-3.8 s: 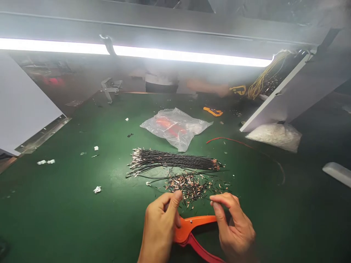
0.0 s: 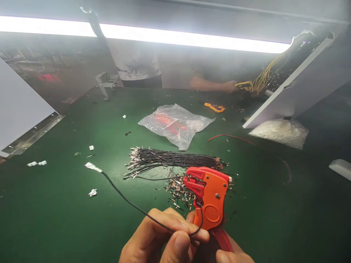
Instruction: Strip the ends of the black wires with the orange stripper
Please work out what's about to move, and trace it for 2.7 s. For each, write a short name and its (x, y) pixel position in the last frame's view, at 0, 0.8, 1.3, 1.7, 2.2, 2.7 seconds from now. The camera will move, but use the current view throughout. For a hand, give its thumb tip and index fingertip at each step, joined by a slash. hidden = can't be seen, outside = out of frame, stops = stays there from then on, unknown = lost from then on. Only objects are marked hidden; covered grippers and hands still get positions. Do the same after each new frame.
orange and red wire stripper: (212, 212) (215, 209) (217, 208) (206, 217) (197, 219) (200, 217)
single black wire with metal terminal: hidden hidden hidden (187, 211) (149, 215) (138, 219)

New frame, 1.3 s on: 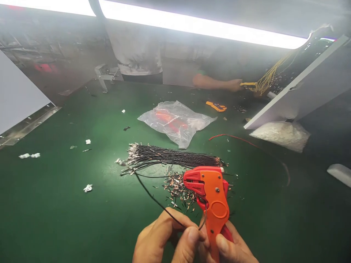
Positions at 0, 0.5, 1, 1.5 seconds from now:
orange and red wire stripper: (217, 209) (205, 217) (195, 219) (199, 218)
single black wire with metal terminal: hidden (186, 212) (145, 215) (134, 218)
right hand: (220, 241)/(204, 245) (196, 231)/(197, 233) (194, 236)/(192, 223) outside/(181, 218)

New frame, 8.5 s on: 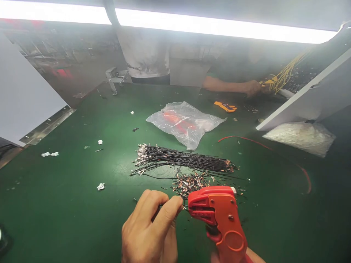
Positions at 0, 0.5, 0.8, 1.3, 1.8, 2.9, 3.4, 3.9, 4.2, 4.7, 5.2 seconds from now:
orange and red wire stripper: hidden hidden hidden (234, 205) (224, 212) hidden hidden hidden (253, 199) (236, 192) (235, 188)
single black wire with metal terminal: (183, 207) (179, 200) (178, 199) (130, 219) (144, 238) (116, 227) (115, 226) (108, 234) (108, 226) (117, 205) (121, 192)
left hand: (167, 204)/(181, 202) (168, 202)/(177, 198) (169, 201)/(176, 198) (173, 198)/(181, 196) (180, 229)/(196, 222) (159, 202)/(160, 213) (159, 208)/(161, 218) (154, 206)/(157, 217) (152, 198)/(154, 209) (153, 197)/(155, 206) (154, 197)/(156, 201)

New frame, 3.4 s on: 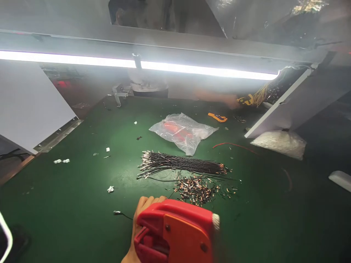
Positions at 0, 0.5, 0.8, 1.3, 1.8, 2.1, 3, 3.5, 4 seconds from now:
orange and red wire stripper: hidden hidden (240, 189) (229, 186) (228, 184) (227, 184) (221, 185) (232, 212) (216, 214)
single black wire with metal terminal: (131, 218) (126, 223) (126, 217) (131, 200) (135, 189) (135, 190) (134, 189) (161, 208) (169, 208)
left hand: (166, 203)/(168, 212) (162, 199)/(165, 209) (161, 193)/(162, 203) (161, 193)/(163, 201) (162, 193)/(164, 197) (163, 192)/(165, 195) (163, 192)/(165, 199) (161, 206)/(172, 201) (159, 211)/(166, 208)

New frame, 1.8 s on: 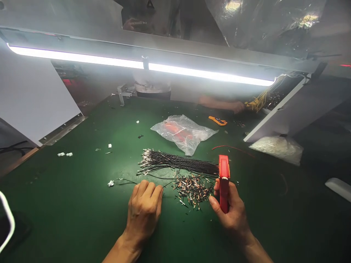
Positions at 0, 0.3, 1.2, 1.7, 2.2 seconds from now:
orange and red wire stripper: (224, 183) (223, 183) (218, 184) (226, 207) (211, 208)
single black wire with metal terminal: (134, 183) (135, 184) (134, 183) (159, 201) (167, 201)
left hand: (161, 188)/(162, 192) (162, 187)/(163, 190) (161, 188)/(163, 195) (159, 200)/(170, 195) (158, 203)/(164, 200)
right hand: (211, 196)/(215, 184) (211, 195)/(216, 185) (209, 197)/(214, 184) (229, 238)/(206, 206) (226, 248)/(194, 221)

